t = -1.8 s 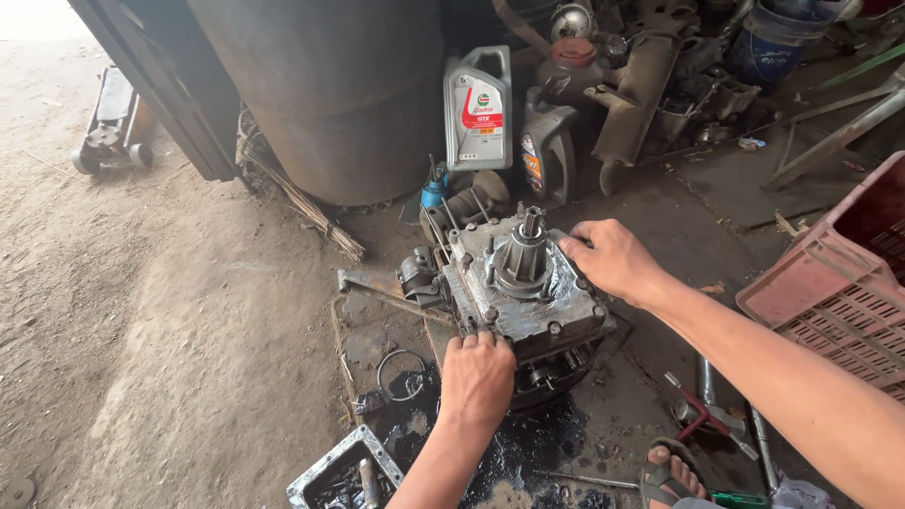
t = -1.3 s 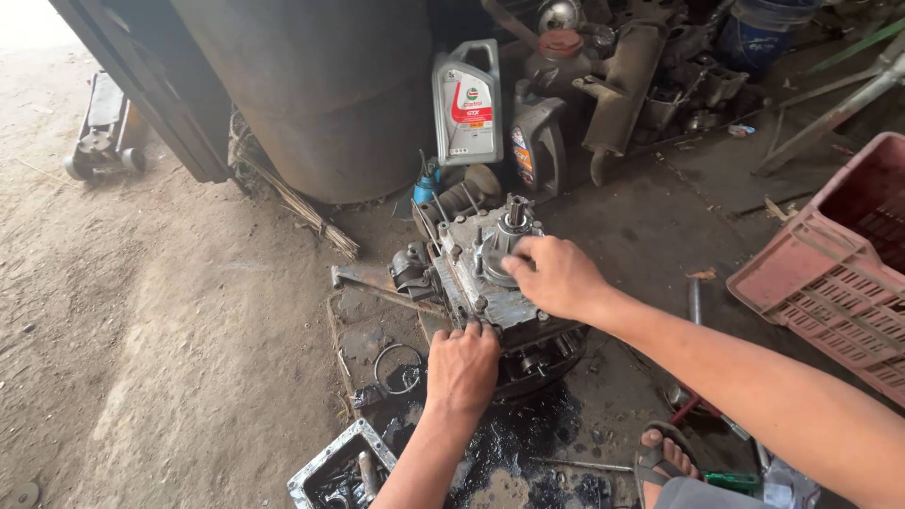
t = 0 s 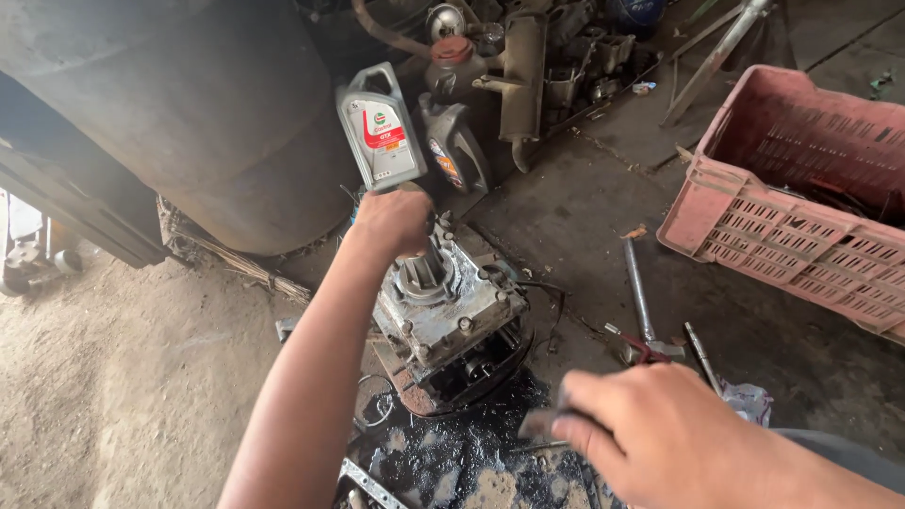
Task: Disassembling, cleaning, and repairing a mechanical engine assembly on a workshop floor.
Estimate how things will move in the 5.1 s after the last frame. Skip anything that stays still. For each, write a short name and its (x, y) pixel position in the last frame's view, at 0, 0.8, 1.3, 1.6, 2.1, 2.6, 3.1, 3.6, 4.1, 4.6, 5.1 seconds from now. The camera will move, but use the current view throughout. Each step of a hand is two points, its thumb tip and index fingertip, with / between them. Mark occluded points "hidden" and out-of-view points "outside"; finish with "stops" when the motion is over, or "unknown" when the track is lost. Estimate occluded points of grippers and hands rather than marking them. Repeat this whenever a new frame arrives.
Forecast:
flat silver cutter blade: (540, 423) (534, 413) (534, 422) (537, 427) (539, 434) (520, 450) (532, 453) (512, 321) (430, 236) (424, 240) (421, 237)
small black rag: (427, 221) (368, 236) (366, 191) (438, 160) hidden hidden hidden (330, 227) (392, 293) stops
left hand: (409, 245)/(414, 229) (389, 256)/(381, 254) (375, 191)/(366, 191) (433, 182)/(439, 166) (412, 250)/(416, 229) (438, 244)/(435, 231) (420, 247)/(433, 235) (346, 220)/(339, 224) (406, 289)/(377, 273) stops
right hand: (565, 425)/(585, 427) (546, 414)/(564, 404) (549, 421)/(571, 410) (551, 425)/(574, 417) (555, 435)/(573, 426) (543, 445)/(564, 426) (547, 455)/(574, 438) (528, 328)/(541, 333) (437, 247)/(429, 235) (435, 253)/(431, 249) (433, 248)/(435, 247)

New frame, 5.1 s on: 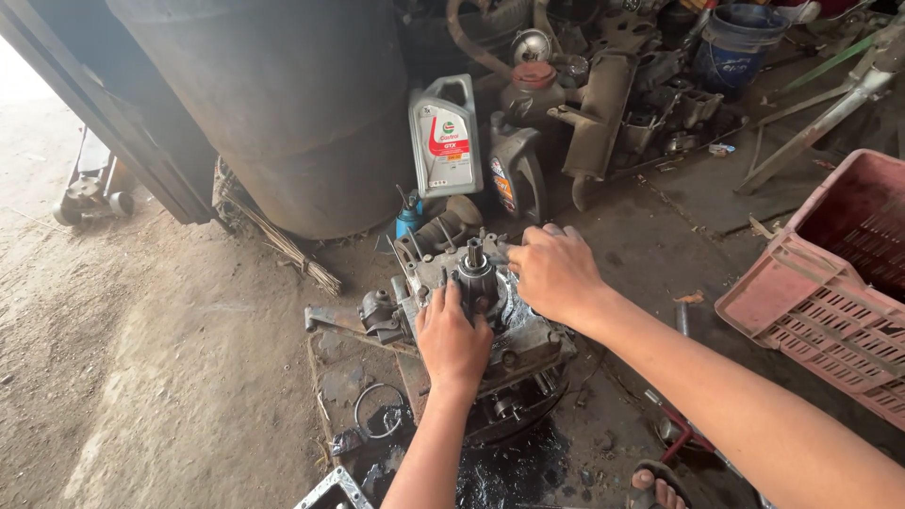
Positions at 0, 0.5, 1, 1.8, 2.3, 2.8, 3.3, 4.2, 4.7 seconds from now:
flat silver cutter blade: (505, 253) (511, 255) (502, 247) (515, 228) (541, 244) (539, 247) (540, 246) (536, 252) (514, 250)
small black rag: (464, 297) (464, 300) (465, 298) (441, 247) (479, 241) (477, 235) (467, 233) (450, 298) (457, 289)
left hand: (479, 307)/(451, 282) (476, 312)/(450, 280) (476, 313)/(450, 281) (450, 252)/(453, 228) (454, 250)/(491, 246) (455, 244)/(486, 253) (461, 252)/(471, 255) (466, 308)/(467, 299) (484, 312)/(443, 272)
right hand: (515, 267)/(517, 266) (519, 266)/(511, 260) (513, 258)/(512, 255) (528, 239)/(519, 231) (551, 254)/(538, 256) (552, 260)/(539, 260) (551, 259)/(537, 260) (545, 263)/(531, 266) (521, 265)/(516, 260)

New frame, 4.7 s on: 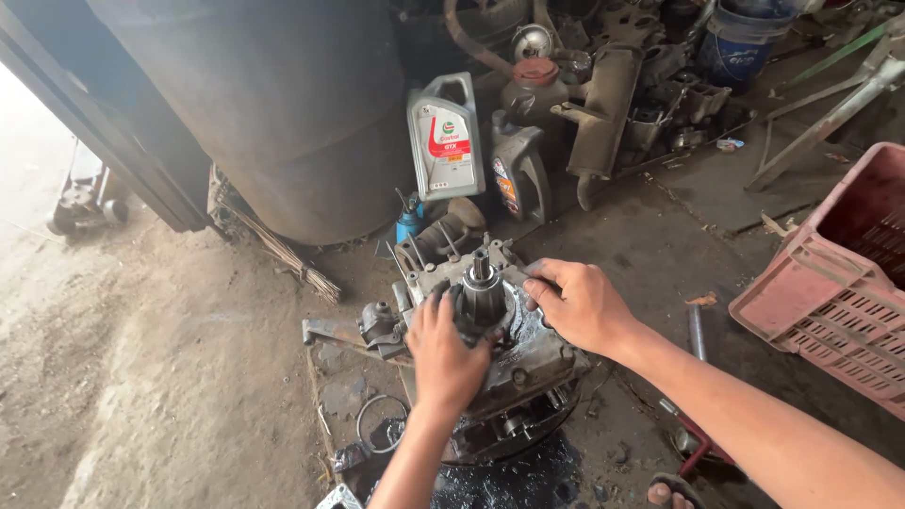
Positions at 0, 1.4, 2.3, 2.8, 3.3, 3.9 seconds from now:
flat silver cutter blade: (520, 270) (512, 295) stops
left hand: (490, 335)/(446, 293) (505, 329)/(460, 295) (504, 327)/(463, 305) stops
right hand: (529, 287)/(522, 281) (517, 303)/(520, 325) (517, 300)/(521, 322) (511, 303)/(512, 326) stops

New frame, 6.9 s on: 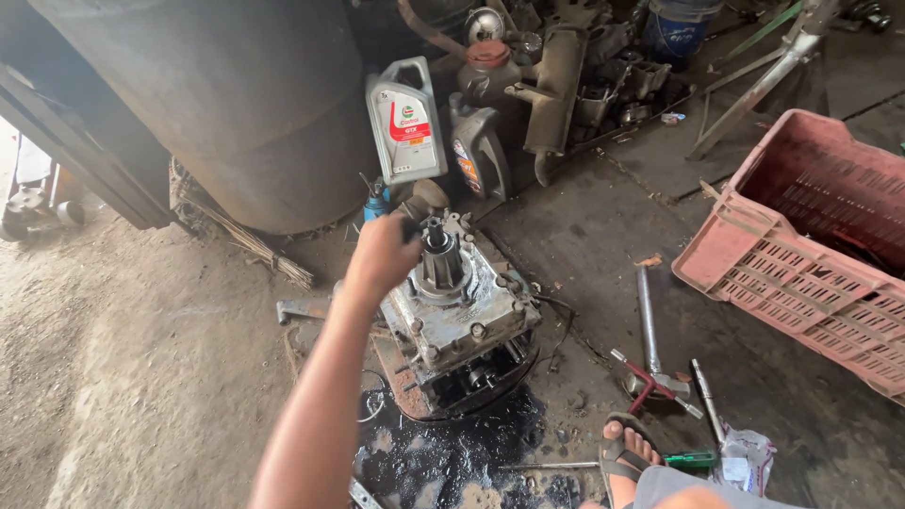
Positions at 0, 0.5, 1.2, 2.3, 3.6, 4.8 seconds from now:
flat silver cutter blade: hidden (508, 218) (470, 206) (449, 214) (452, 215) hidden
small black rag: (410, 229) (445, 274) (445, 272) (439, 274) (437, 275) (443, 235)
left hand: (416, 240)/(411, 232) (472, 272)/(431, 254) (459, 278)/(428, 259) (456, 280)/(427, 257) (453, 280)/(423, 260) (438, 254)/(448, 235)
right hand: (624, 487)/(616, 492) (518, 220)/(522, 223) (474, 210)/(478, 212) (453, 211)/(461, 213) (457, 212)/(467, 210) unknown

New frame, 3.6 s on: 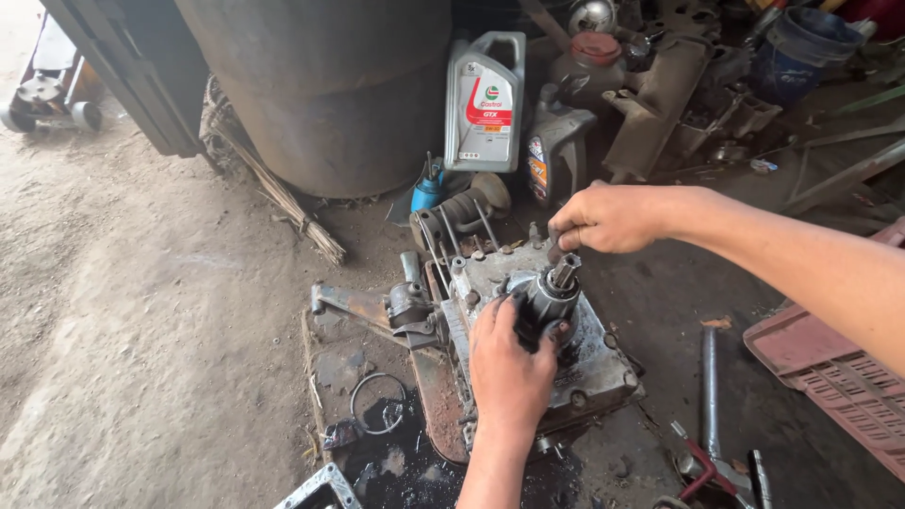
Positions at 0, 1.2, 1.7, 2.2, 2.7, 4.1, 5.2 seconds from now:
grey metal engine assembly with shaft: (539, 345) (552, 357) (552, 361) (544, 357) (543, 348) (539, 361) (539, 361)
flat silver cutter blade: (553, 249) hidden hidden (747, 486) (556, 367) (513, 319) (502, 304)
small black rag: (526, 322) (550, 280) (550, 283) (542, 323) (499, 323) (458, 320) hidden
left hand: (545, 333)/(512, 300) (541, 303)/(555, 280) (552, 309)/(561, 283) (565, 345)/(538, 291) (524, 329)/(518, 310) (490, 309)/(495, 329) (500, 289)/(505, 318)

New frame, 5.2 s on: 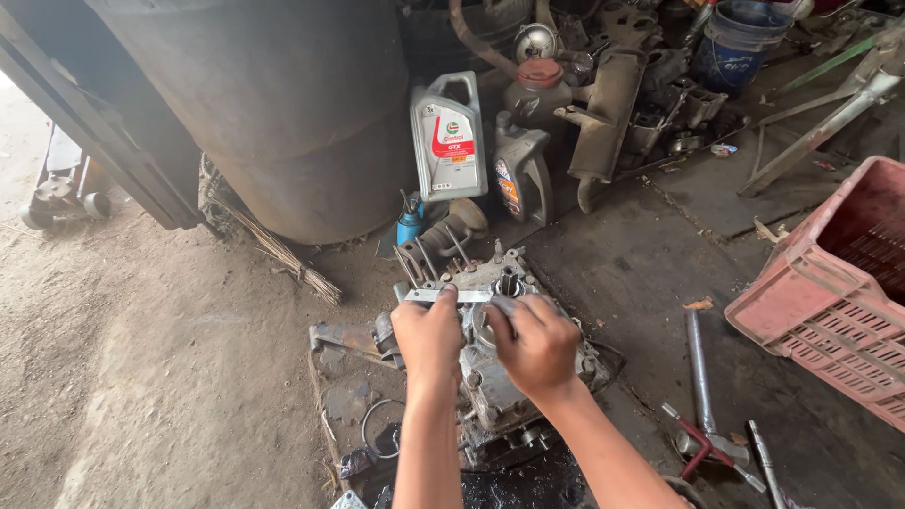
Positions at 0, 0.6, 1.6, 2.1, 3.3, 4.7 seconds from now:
flat silver cutter blade: (450, 296) (455, 280) (453, 292) (456, 285) (450, 281) (418, 280)
small black rag: hidden (456, 309) (452, 321) (429, 292) (421, 294) (422, 299)
left hand: (450, 284)/(457, 308) (455, 271)/(456, 281) (447, 280)/(449, 291) (454, 276)/(463, 301) (445, 272)/(452, 294) (409, 269)/(414, 286)
right hand: (493, 304)/(501, 300) (535, 287)/(536, 278) (530, 290)/(533, 279) (499, 316)/(502, 309) (490, 294)/(496, 296) (515, 282)/(500, 288)

